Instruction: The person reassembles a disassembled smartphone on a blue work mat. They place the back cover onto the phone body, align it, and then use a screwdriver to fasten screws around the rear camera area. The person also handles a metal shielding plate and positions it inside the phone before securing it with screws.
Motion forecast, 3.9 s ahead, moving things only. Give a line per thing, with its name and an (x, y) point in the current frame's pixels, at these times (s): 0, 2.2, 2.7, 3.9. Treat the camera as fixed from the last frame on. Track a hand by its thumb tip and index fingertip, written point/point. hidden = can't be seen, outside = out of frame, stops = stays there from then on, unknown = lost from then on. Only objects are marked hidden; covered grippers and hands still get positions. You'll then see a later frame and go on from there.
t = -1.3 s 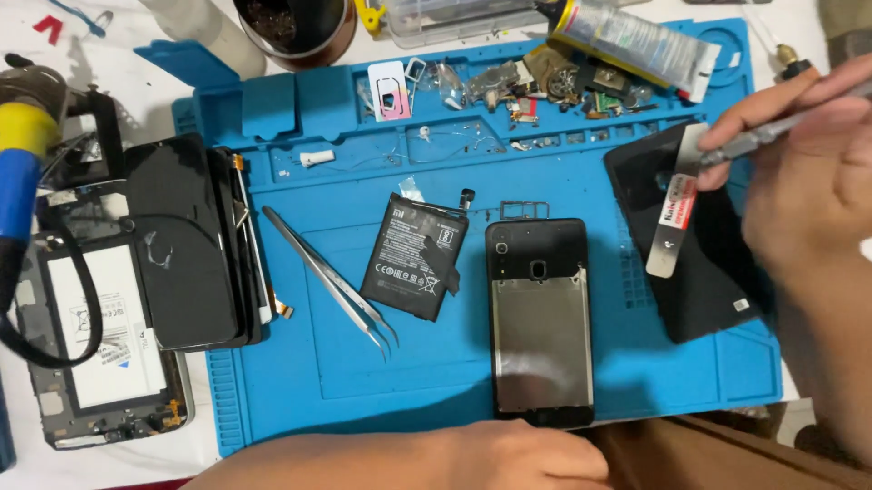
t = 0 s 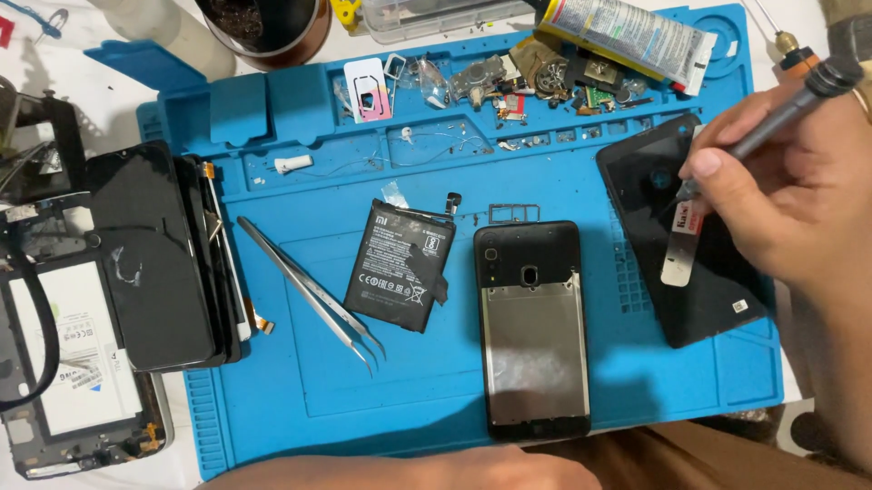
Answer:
gray precision screwdriver: (766, 131) (761, 173) (710, 169) (688, 242)
left hand: outside/(600, 483) (553, 487)/outside (608, 478)/outside (543, 283)/(536, 278)
right hand: (698, 158)/(726, 135) (699, 182)/(775, 130) (666, 187)/(717, 129) (623, 271)/(713, 226)

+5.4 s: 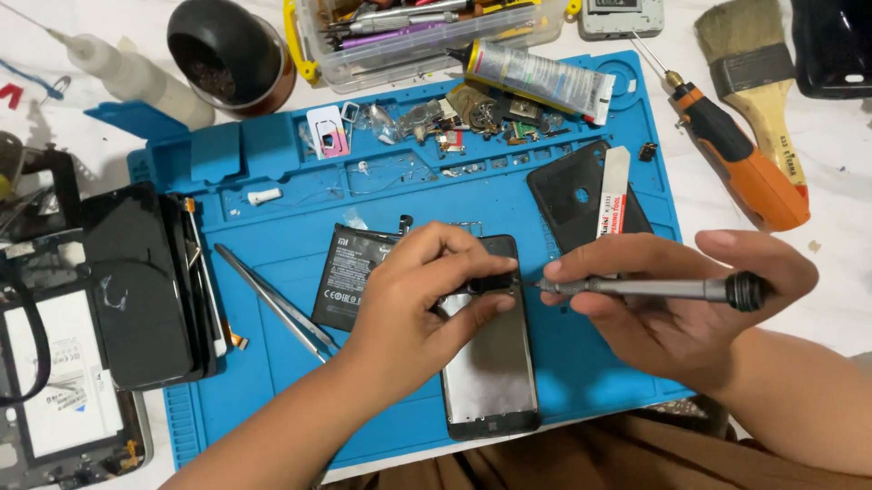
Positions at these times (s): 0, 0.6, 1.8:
gray precision screwdriver: (647, 287) (573, 289) (540, 215)
left hand: (508, 296)/(509, 266) (461, 262)/(474, 269) (461, 258)/(460, 249)
right hand: (589, 303)/(693, 267) (551, 292)/(600, 272) (521, 229)/(556, 167)

